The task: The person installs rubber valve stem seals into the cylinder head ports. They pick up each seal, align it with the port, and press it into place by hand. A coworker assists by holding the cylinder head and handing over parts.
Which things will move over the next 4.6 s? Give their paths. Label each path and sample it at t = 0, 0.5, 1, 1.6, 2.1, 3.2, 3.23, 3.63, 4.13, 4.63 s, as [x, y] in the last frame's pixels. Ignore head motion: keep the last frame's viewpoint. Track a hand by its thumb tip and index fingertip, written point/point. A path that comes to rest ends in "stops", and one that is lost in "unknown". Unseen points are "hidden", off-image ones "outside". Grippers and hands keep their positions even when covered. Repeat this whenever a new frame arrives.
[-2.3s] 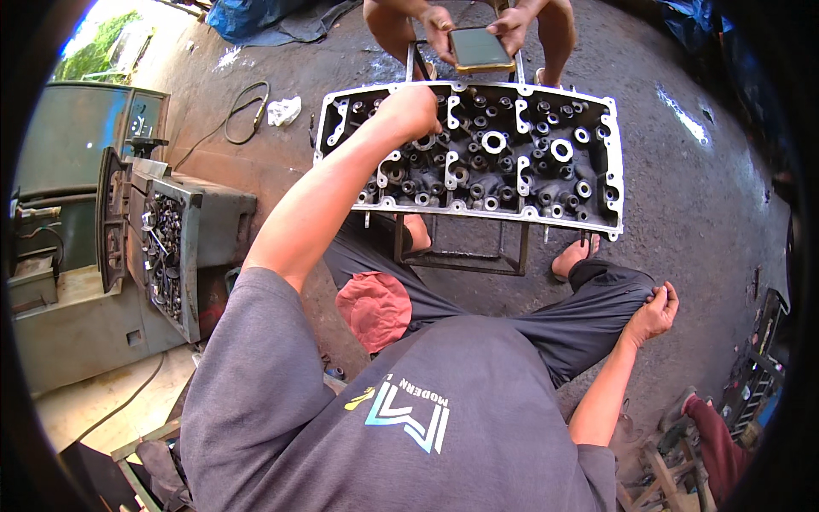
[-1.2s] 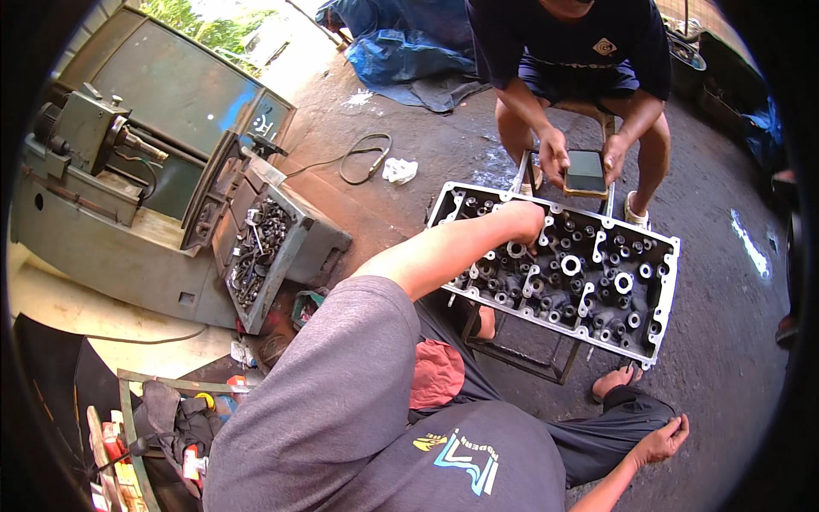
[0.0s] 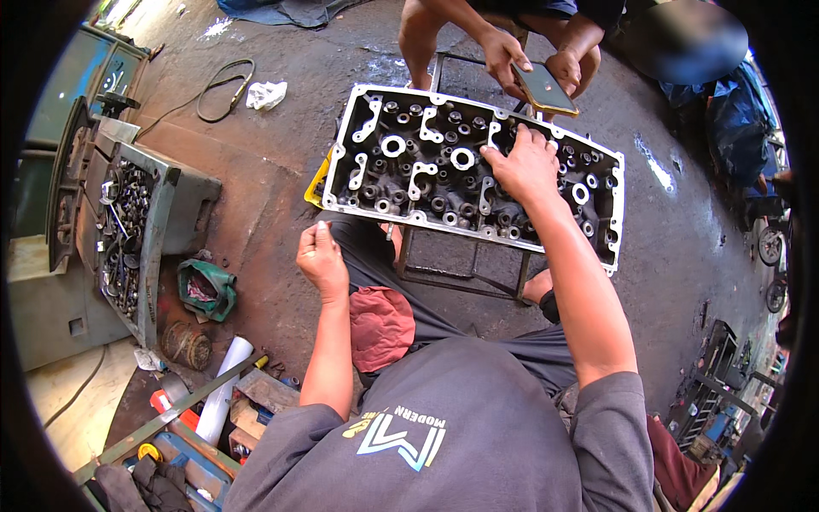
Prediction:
left hand: [319, 224]/[328, 227] [326, 234]/[330, 235] [320, 238]/[324, 238] [315, 235]/[317, 235] [302, 224]/[313, 229] [306, 242]/[321, 244] [307, 242]/[321, 244] [307, 247]/[320, 246] [311, 243]/[322, 242] [311, 240]/[327, 246]
right hand: [490, 149]/[529, 128] [489, 150]/[532, 126] [491, 150]/[538, 125] [477, 147]/[533, 130] [522, 150]/[527, 136] [489, 153]/[497, 151] [489, 154]/[497, 151] [499, 163]/[498, 161] [495, 162]/[496, 161] [514, 174]/[520, 166]

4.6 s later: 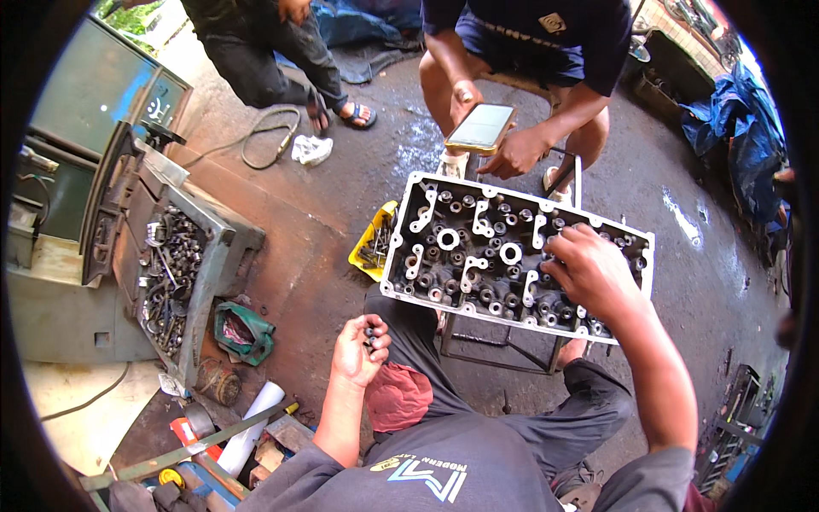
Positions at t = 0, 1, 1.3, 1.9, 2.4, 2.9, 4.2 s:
small rubber valve stem seal: [370, 333] [590, 428] [581, 440] [578, 437] [579, 438] [586, 433] [566, 443]
left hand: [362, 315]/[377, 322] [601, 412]/[601, 429] [594, 428]/[592, 439] [589, 425]/[586, 435] [587, 430]/[585, 434] [579, 437]/[588, 425] [557, 451]/[565, 440]

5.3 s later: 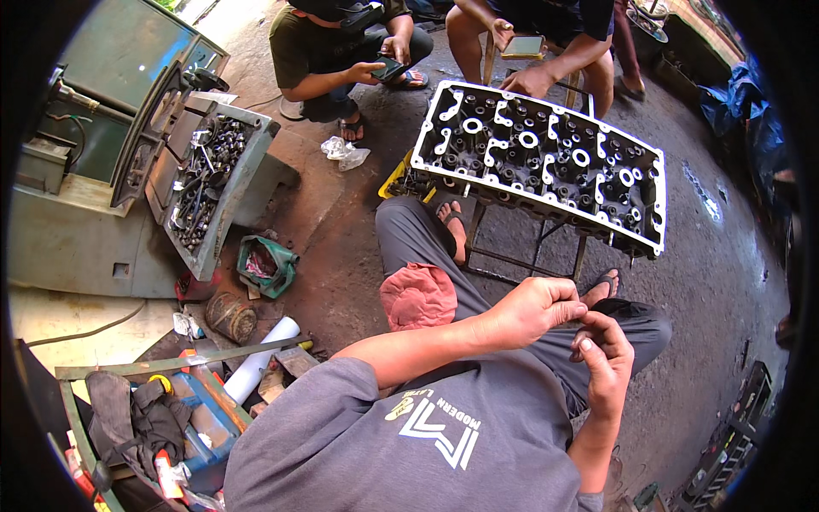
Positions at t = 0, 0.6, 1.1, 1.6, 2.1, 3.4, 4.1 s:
small rubber valve stem seal: [582, 311] [542, 245] [554, 280] [557, 269] hidden hidden [529, 120]
left hand: [585, 310]/[573, 313] [544, 257]/[538, 249] [556, 276]/[547, 285] [555, 265]/[555, 274] [533, 205]/[534, 203] [515, 136]/[513, 137] [522, 121]/[521, 117]
right hand: [586, 343]/[584, 318] [645, 286]/[653, 263] [558, 287]/[573, 229] [564, 277]/[583, 232] [683, 252]/[698, 248] [671, 279]/[683, 274] [671, 274]/[679, 271]

